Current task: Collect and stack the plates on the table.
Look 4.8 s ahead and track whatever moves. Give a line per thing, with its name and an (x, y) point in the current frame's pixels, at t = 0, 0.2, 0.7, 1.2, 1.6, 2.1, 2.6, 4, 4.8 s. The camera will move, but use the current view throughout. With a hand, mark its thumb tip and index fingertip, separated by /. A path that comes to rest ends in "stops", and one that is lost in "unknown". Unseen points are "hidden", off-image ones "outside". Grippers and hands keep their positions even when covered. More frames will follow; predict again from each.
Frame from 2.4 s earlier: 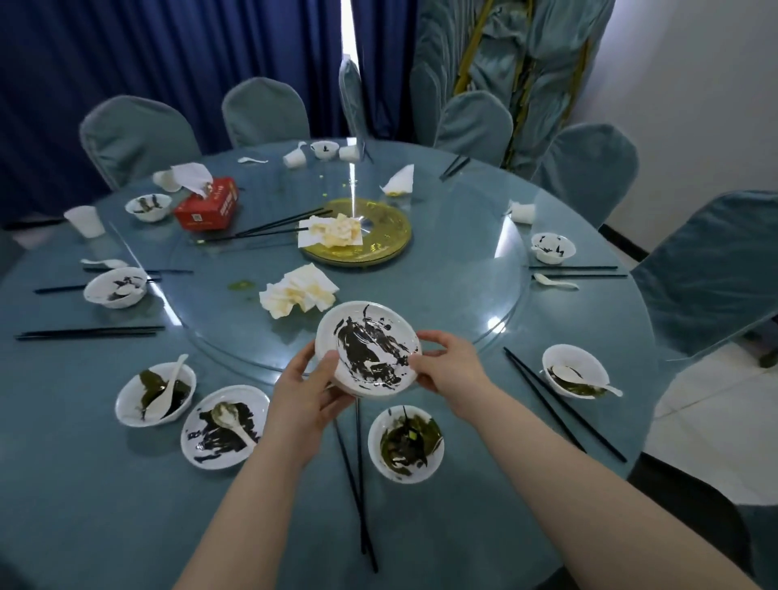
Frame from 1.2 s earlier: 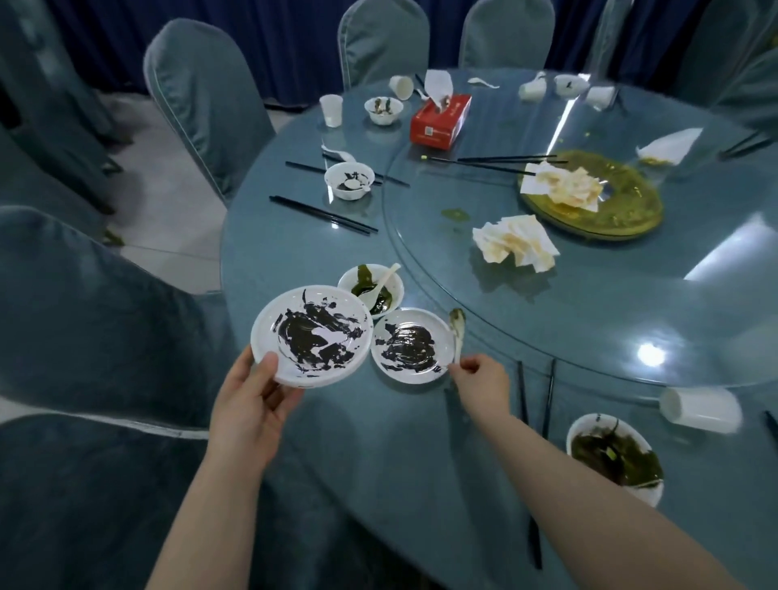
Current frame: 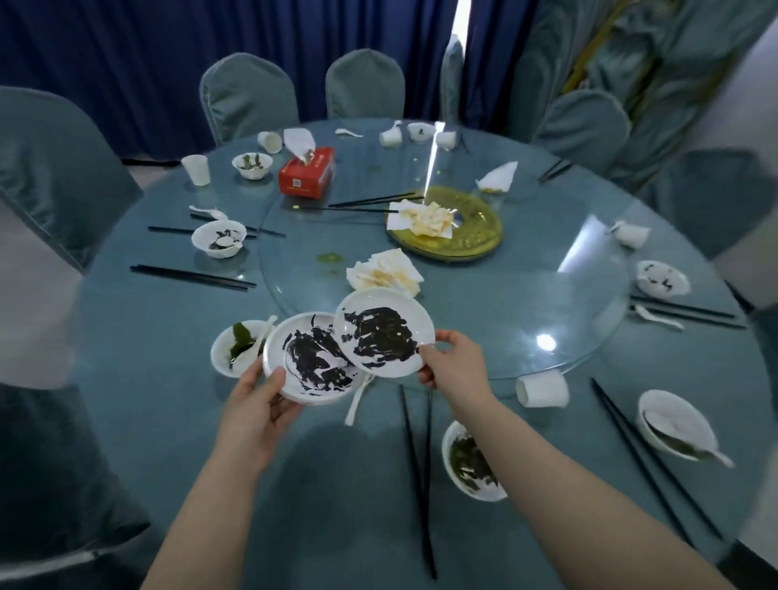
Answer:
white plate with dark sauce streaks: (309, 359) (374, 352) hidden hidden hidden hidden hidden hidden hidden
white plate with dark sauce patch: (384, 332) (414, 328) (510, 327) (512, 322) (507, 317) stops
white bowl with green and dark leftovers: (474, 462) (474, 462) (474, 462) (474, 462) (474, 462) (477, 460) (548, 451) (607, 393) (549, 375)
white soup spoon: (683, 435) (683, 435) (683, 435) (683, 435) (683, 435) (683, 435) (683, 435) (620, 392) (604, 414)
left hand: (286, 370)/(281, 350) (362, 340)/(359, 323) (489, 325)/(491, 312) (472, 324)/(469, 319) (438, 355)/(441, 347) (392, 418)/(399, 409) (522, 460)/(517, 430) (602, 392)/(595, 371) (544, 375)/(534, 360)
right hand: (423, 348)/(427, 337) (461, 331)/(459, 319) (544, 352)/(541, 334) (538, 336)/(537, 323) (546, 338)/(546, 337) (517, 467)/(514, 466) (585, 475)/(589, 476) (662, 417)/(671, 421) (628, 428)/(642, 432)

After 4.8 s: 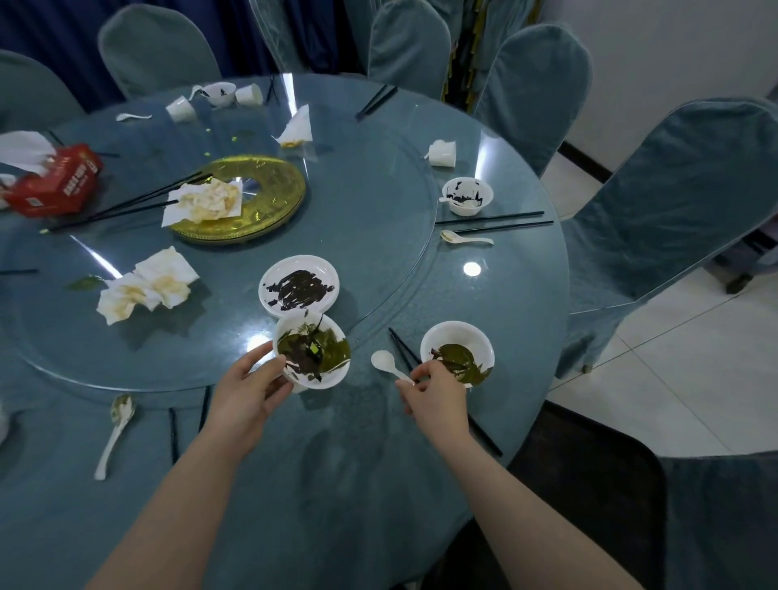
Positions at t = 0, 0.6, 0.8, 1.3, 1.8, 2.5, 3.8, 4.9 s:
white bowl with green and dark leftovers: (311, 349) (332, 350) (320, 357) hidden hidden hidden hidden hidden
white bowl with green sauce: (457, 353) (448, 348) (391, 329) (182, 421) outside outside outside hidden
left hand: (283, 358)/(278, 342) (302, 362)/(298, 345) (288, 370)/(282, 353) (90, 458)/(120, 440) outside outside outside unknown
right hand: (397, 379)/(409, 378) (462, 378)/(453, 389) (415, 360)/(411, 377) (224, 437)/(207, 428) outside outside outside unknown

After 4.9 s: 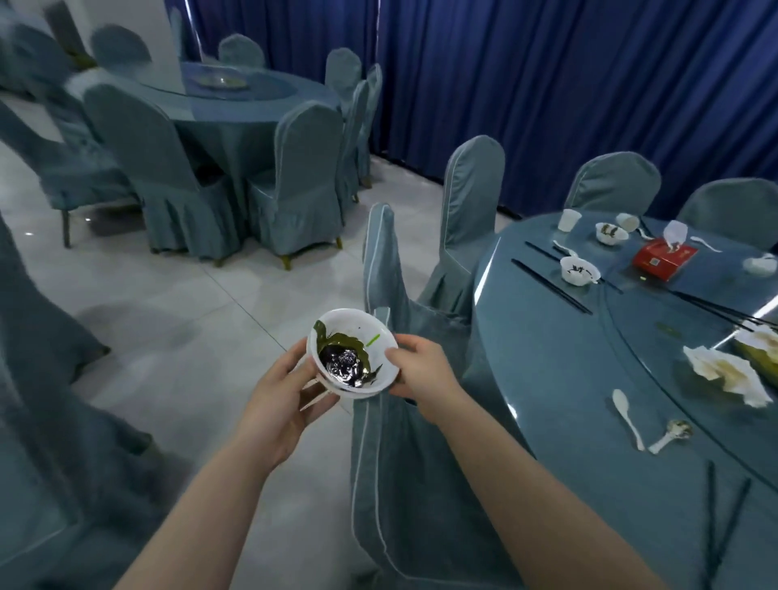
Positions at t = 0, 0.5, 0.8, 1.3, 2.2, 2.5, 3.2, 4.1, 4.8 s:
white bowl with dark sauce and green smears: (354, 353) (270, 309) (278, 245) (318, 158) (458, 129) (497, 132) (587, 182) (624, 213) (599, 167)
white bowl with dark specks: (579, 271) (579, 271) (579, 271) (579, 271) (579, 271) (579, 271) (579, 271) (579, 271) (590, 230)
white soup spoon: (583, 275) (583, 275) (583, 275) (583, 275) (583, 275) (583, 275) (583, 275) (572, 292) (571, 282)
left hand: (323, 350)/(331, 333) (241, 314)/(246, 299) (254, 244)/(258, 235) (300, 158)/(306, 152) (449, 126)/(455, 125) (490, 131)/(493, 129) (580, 179)/(584, 181) (619, 209)/(622, 209) (592, 166)/(596, 165)
right hand: (389, 355)/(380, 338) (298, 312)/(297, 300) (311, 238)/(309, 244) (357, 174)/(352, 174) (481, 173)/(480, 172) (506, 182)/(507, 177) (570, 252)/(578, 256) (565, 295)/(567, 303) (580, 227)/(580, 230)

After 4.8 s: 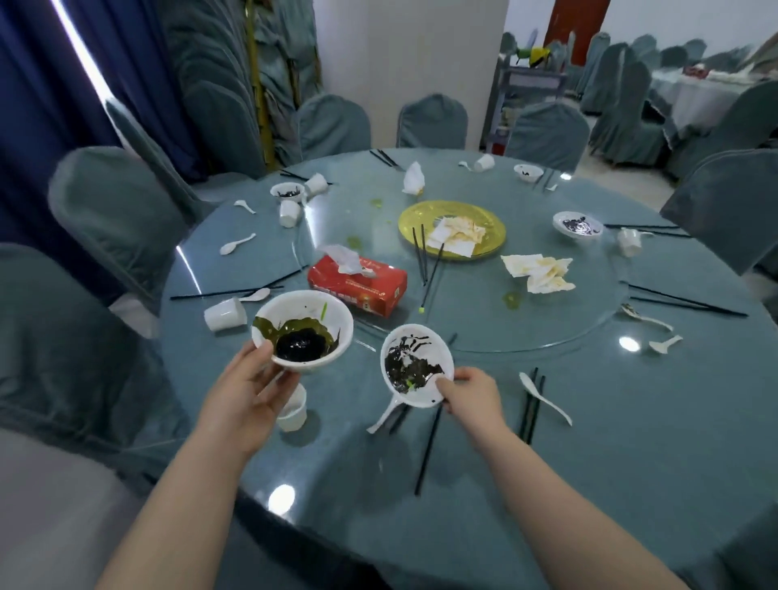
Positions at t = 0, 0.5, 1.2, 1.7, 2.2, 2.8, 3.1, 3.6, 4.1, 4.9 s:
white bowl with dark sauce and green smears: (303, 328) (155, 354) (131, 350) outside hidden hidden hidden hidden hidden hidden
white bowl with dark specks: (416, 365) (326, 347) (281, 338) outside hidden hidden hidden outside outside (0, 127)
white bowl with green scraps: (297, 335) (297, 335) (155, 392) outside hidden hidden hidden hidden hidden hidden
left hand: (275, 343)/(277, 335) (120, 379)/(119, 369) (101, 375)/(95, 364) outside unknown
right hand: (440, 381)/(441, 382) (341, 365)/(343, 369) (302, 343)/(302, 342) outside unknown

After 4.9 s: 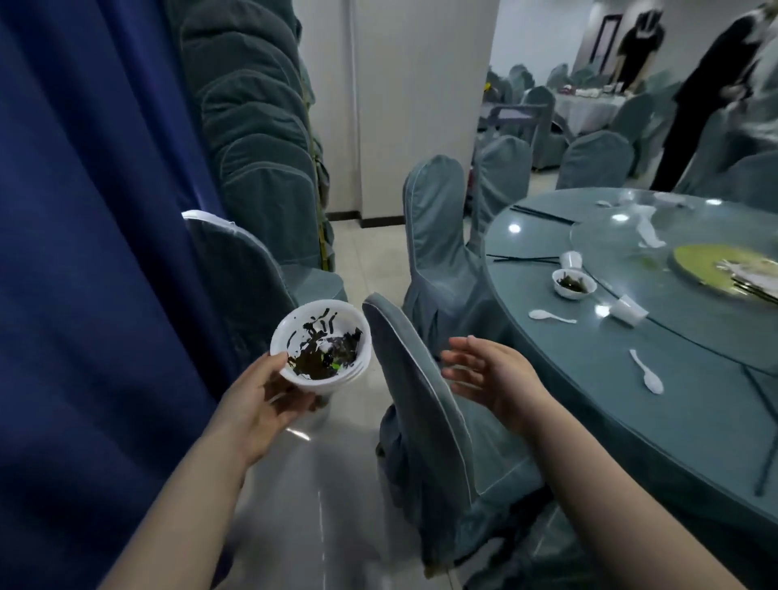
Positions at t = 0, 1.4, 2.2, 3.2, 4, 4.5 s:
white bowl with dark specks: (321, 343) (486, 189) (541, 188) (540, 158) hidden hidden
white bowl with black sauce: (573, 283) (573, 283) (573, 283) (570, 159) (487, 131) (447, 125)
left hand: (287, 357)/(295, 357) (469, 189)/(473, 191) (530, 186)/(530, 188) (529, 153)/(533, 155) (477, 119)/(483, 123) (437, 119)/(443, 114)
right hand: (464, 338)/(448, 344) (540, 236)/(535, 234) (550, 271)/(554, 283) (563, 167)/(562, 163) (489, 131)/(490, 133) (456, 121)/(453, 125)

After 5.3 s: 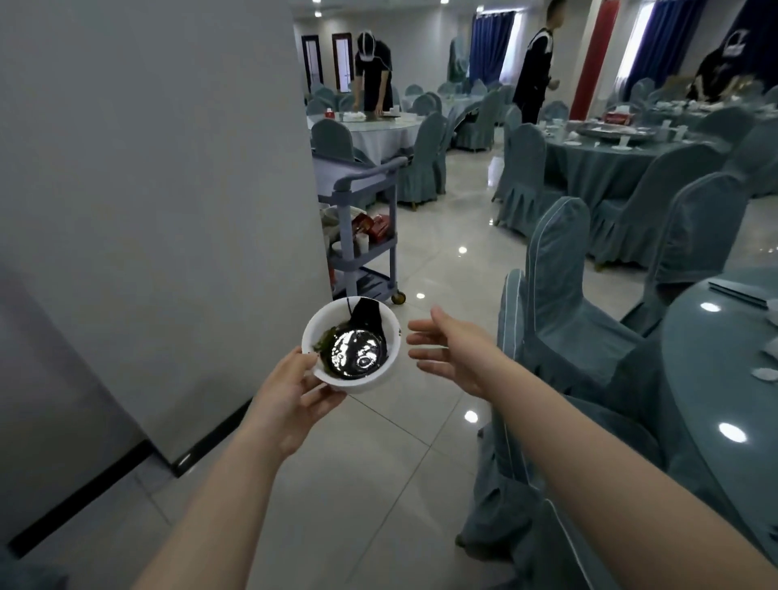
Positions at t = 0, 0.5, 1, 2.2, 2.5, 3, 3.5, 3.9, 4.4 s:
white bowl with black sauce: (351, 343) (365, 225) (454, 177) (590, 137) (624, 136) (708, 150) outside outside outside
left hand: (318, 360)/(329, 349) (343, 232)/(348, 225) (438, 175)/(441, 173) (575, 132)/(579, 133) (610, 128)/(617, 128) (695, 143)/(701, 145) (774, 171)/outside outside outside
right hand: (431, 306)/(409, 329) (441, 217)/(432, 222) (508, 181)/(501, 185) (616, 156)/(616, 154) (632, 166)/(634, 163) (693, 196)/(697, 193) (721, 221)/(726, 221) (777, 276)/outside outside

